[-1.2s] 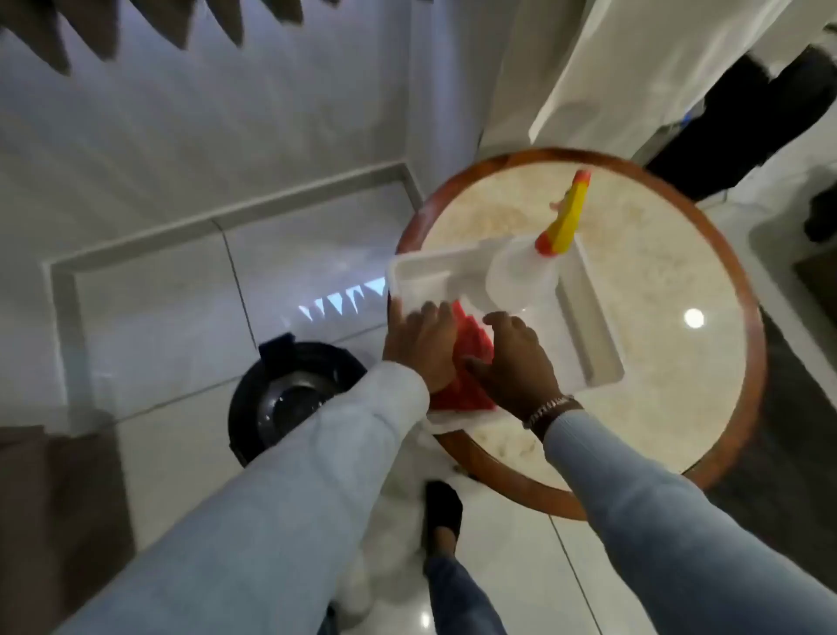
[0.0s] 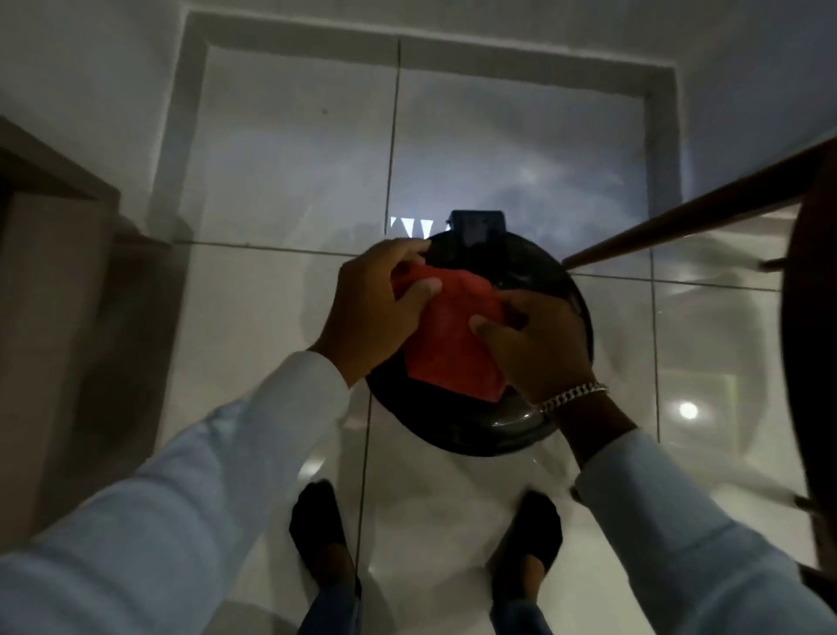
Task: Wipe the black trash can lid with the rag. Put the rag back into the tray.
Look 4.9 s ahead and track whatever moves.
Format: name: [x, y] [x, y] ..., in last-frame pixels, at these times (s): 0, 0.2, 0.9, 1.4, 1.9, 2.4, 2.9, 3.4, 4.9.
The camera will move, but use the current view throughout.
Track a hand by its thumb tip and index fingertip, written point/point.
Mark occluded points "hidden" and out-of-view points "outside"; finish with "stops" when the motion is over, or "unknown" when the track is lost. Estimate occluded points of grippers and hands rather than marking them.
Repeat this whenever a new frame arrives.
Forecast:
red rag: [452, 330] [448, 336] [515, 309] [501, 322] [515, 333] [561, 347] [531, 332] [537, 306] outside
left hand: [432, 279]/[426, 242] [386, 298]/[385, 261] [427, 319]/[420, 278] [461, 312]/[458, 266] [463, 307]/[463, 266] [453, 306]/[458, 261] [463, 310]/[462, 263] [462, 310]/[462, 263] outside
right hand: [469, 319]/[475, 308] [458, 329]/[488, 294] [484, 324]/[495, 299] [471, 363]/[469, 338] [482, 367]/[486, 328] [516, 359]/[548, 328] [499, 354]/[503, 319] [507, 326]/[508, 290] outside

